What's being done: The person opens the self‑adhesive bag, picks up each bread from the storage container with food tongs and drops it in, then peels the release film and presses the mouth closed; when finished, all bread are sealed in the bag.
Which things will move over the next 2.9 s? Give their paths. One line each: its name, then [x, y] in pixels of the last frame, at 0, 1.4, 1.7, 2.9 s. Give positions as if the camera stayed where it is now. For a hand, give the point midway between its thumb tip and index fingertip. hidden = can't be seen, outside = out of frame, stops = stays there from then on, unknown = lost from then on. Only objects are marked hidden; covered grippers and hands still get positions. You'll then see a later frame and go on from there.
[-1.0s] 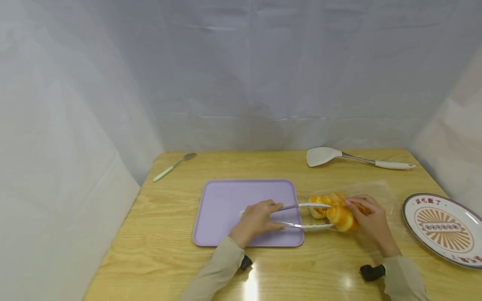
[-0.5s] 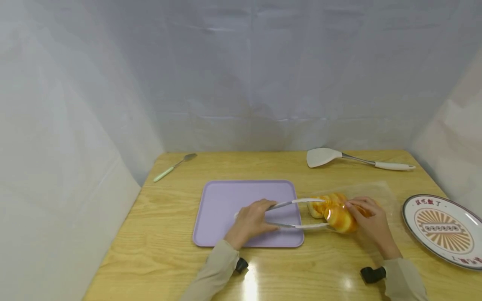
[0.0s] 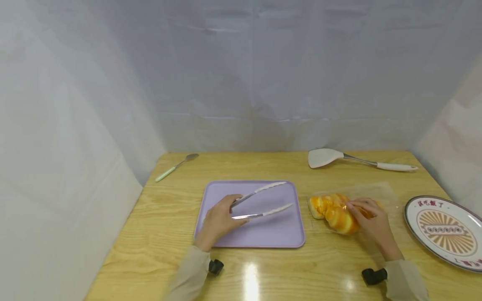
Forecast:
white-tipped metal food tongs: [250, 207] [154, 224] stops
left hand: [239, 207] [150, 223] [148, 223] [317, 234]
right hand: [339, 204] [338, 204] [338, 204] [308, 187]

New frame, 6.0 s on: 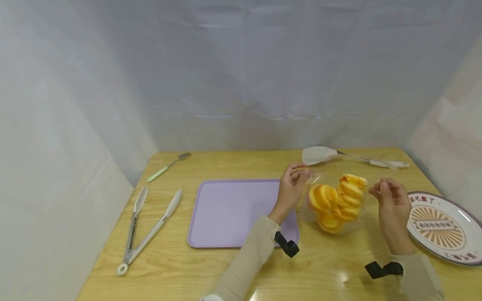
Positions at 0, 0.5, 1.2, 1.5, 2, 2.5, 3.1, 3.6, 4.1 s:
clear plastic bag of bread: [340, 201] [339, 202] [344, 190] [341, 195] [343, 197] [343, 195] [345, 195] [346, 194] [342, 195]
left hand: [300, 168] [303, 184] [309, 174] [306, 177] [307, 178] [310, 176] [309, 173] [304, 166] [309, 164]
right hand: [371, 180] [362, 187] [368, 180] [361, 185] [369, 181] [357, 185] [367, 182] [376, 169] [364, 169]

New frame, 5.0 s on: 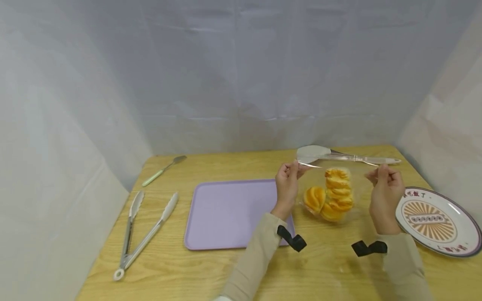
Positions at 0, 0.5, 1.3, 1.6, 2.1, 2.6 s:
right hand: [370, 166] [356, 156] [297, 163] [296, 163] [299, 159] unknown

